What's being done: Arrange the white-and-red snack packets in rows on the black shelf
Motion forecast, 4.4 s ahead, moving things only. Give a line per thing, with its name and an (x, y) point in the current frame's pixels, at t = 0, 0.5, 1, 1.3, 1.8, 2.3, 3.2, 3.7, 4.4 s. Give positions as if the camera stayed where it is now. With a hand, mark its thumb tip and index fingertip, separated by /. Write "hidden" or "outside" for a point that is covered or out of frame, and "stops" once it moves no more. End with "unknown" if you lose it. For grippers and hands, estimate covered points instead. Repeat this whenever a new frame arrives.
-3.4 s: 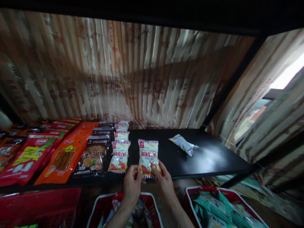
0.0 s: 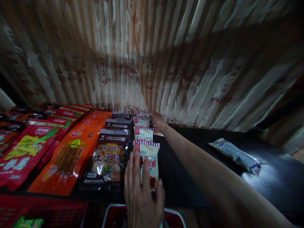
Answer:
white-and-red snack packet: (236, 156) (236, 156) (236, 156) (236, 156) (215, 154) outside hidden hidden hidden
left hand: (153, 179)/(147, 158) (151, 177)/(147, 157) (154, 181)/(151, 162) outside/(195, 219) outside unknown
right hand: (150, 109)/(147, 113) (150, 108)/(146, 112) (170, 130)/(165, 127) (197, 181)/(192, 167) (237, 181)/(233, 164) unknown

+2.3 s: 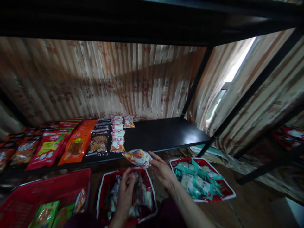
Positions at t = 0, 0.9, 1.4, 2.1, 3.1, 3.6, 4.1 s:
white-and-red snack packet: (138, 158) (132, 193) (126, 217) (135, 224) outside outside (102, 226)
left hand: (131, 176)/(131, 170) (113, 216)/(118, 198) outside/(110, 224) outside outside/(94, 226) outside/(91, 227) (80, 227)/(84, 222)
right hand: (150, 161)/(150, 153) outside/(149, 217) unknown

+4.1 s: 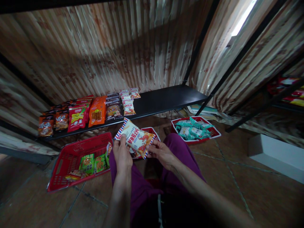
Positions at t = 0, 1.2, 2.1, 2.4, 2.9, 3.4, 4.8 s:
white-and-red snack packet: (135, 137) (144, 136) (137, 134) (138, 133) (138, 132) (147, 140) (143, 131)
left hand: (125, 133)/(125, 136) (143, 144)/(136, 136) (139, 145)/(137, 142) (139, 146)/(138, 144) (138, 146)/(138, 145) (140, 154)/(141, 151) (150, 145)/(138, 132)
right hand: (146, 147)/(146, 145) (152, 138)/(151, 134) (148, 142)/(148, 138) (149, 141)/(150, 138) (150, 140)/(150, 137) (157, 127)/(153, 127) (149, 130)/(146, 128)

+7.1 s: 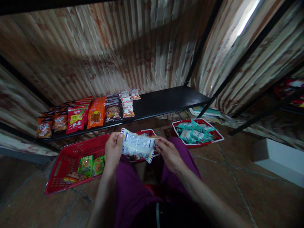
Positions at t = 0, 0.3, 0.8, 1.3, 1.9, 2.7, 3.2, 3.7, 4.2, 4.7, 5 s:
white-and-red snack packet: (138, 145) (140, 149) (144, 140) (145, 137) (152, 139) (148, 138) (142, 134) (142, 133) (148, 136) (147, 136) (151, 134)
left hand: (124, 134)/(123, 136) (131, 135)/(129, 138) (131, 136)/(129, 135) (147, 146)/(146, 140) (149, 149)/(146, 142) (142, 149)/(141, 142) (141, 151)/(138, 142) (153, 156)/(145, 140) (142, 148)/(138, 144) (143, 148)/(139, 144) (149, 147)/(144, 143)
right hand: (155, 140)/(152, 138) (151, 147)/(146, 142) (154, 139)/(151, 138) (154, 138)/(151, 136) (152, 134)/(152, 133) (150, 135)/(149, 132) (149, 142)/(147, 130) (148, 143)/(145, 136) (153, 140)/(150, 138) (153, 142)/(151, 135) (156, 141)/(154, 133)

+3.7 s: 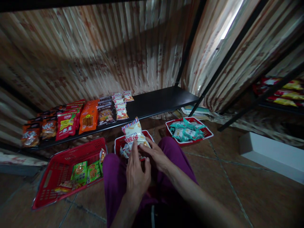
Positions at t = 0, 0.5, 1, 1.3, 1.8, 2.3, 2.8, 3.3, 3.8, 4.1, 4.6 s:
white-and-red snack packet: (134, 136) (141, 137) (140, 137) (144, 135) (148, 119) (137, 100) (132, 96) (129, 97) stops
left hand: (146, 158)/(137, 142) (135, 151)/(131, 146) (136, 150)/(132, 147) (141, 148)/(137, 145) (145, 130)/(143, 128) unknown
right hand: (140, 145)/(138, 138) (145, 141)/(143, 140) (145, 143)/(143, 136) (148, 142)/(147, 134) (151, 123)/(152, 120) (139, 104)/(141, 102) (134, 99)/(135, 96) (132, 100)/(133, 97) stops

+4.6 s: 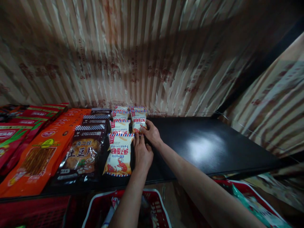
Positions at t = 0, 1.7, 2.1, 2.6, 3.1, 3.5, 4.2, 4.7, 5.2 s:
white-and-red snack packet: hidden hidden outside (155, 169) (154, 182) (163, 203) (153, 191) (139, 174) (137, 171)
left hand: (146, 145)/(142, 134) outside (108, 221)/(107, 185) (167, 210)/(142, 168) (152, 211)/(142, 174) (153, 219)/(149, 187) (142, 205)/(136, 184) (114, 184)/(116, 166) (136, 182)/(124, 158)

